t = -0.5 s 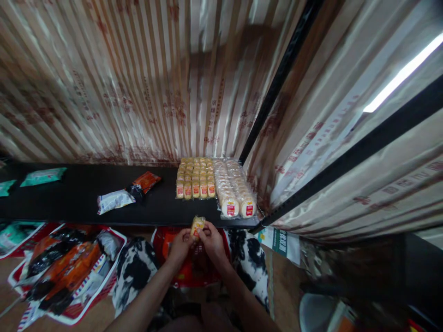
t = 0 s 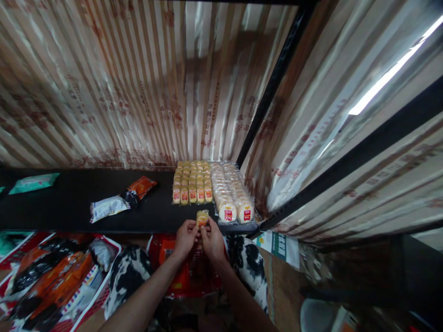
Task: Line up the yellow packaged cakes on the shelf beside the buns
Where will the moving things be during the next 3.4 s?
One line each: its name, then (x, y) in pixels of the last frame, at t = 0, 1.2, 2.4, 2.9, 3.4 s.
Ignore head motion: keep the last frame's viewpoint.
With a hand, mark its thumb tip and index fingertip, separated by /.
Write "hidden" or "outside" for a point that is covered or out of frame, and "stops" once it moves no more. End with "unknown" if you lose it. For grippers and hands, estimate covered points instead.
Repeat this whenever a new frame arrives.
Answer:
yellow packaged cake: (202, 219) (208, 199) stops
left hand: (199, 226)/(197, 224) (205, 207)/(207, 208) (206, 205)/(207, 200) (206, 204)/(207, 203) (202, 213)/(206, 213)
right hand: (204, 227)/(205, 215) (208, 216)/(209, 204) (204, 217)/(208, 203) (204, 217)/(208, 204) (208, 222)/(205, 211)

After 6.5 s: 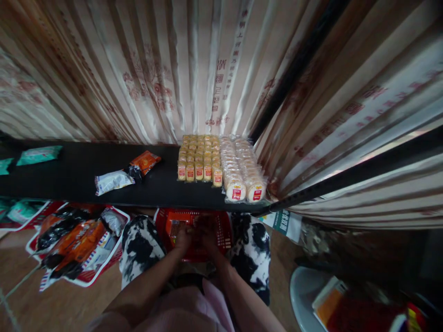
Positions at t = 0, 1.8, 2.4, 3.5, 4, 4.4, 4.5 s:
yellow packaged cake: hidden (191, 228) (192, 228) (202, 227) (199, 220) (198, 213) (199, 210)
left hand: (189, 233)/(191, 230) (185, 218)/(186, 228) (184, 217)/(187, 227) (200, 228)/(202, 223) (199, 217)/(198, 218) (201, 211)/(198, 211) (202, 210)/(199, 207)

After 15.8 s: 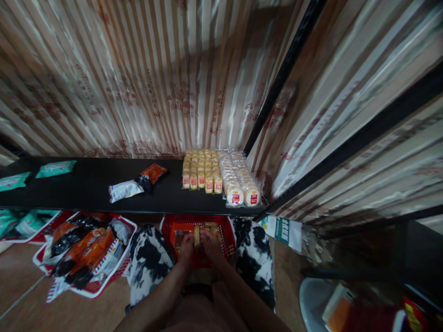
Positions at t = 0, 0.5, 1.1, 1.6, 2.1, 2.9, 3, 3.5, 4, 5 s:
yellow packaged cake: (197, 235) (195, 237) (194, 241) (193, 242) (193, 239) (200, 220) (200, 218) (201, 206) (202, 196) (203, 184)
left hand: (195, 237)/(194, 236) (194, 233)/(194, 235) (193, 237)/(195, 238) (190, 234)/(194, 239) (190, 226)/(193, 239) (202, 228)/(200, 225) (203, 227)/(200, 222) (201, 213)/(200, 208) (202, 202)/(200, 196) (200, 189)/(200, 186)
right hand: (204, 236)/(197, 233) (201, 241)/(197, 234) (201, 243)/(196, 239) (197, 245)/(196, 236) (199, 243)/(195, 233) (203, 224)/(201, 219) (202, 222)/(201, 217) (204, 211)/(203, 204) (207, 204)/(203, 194) (211, 198)/(209, 186)

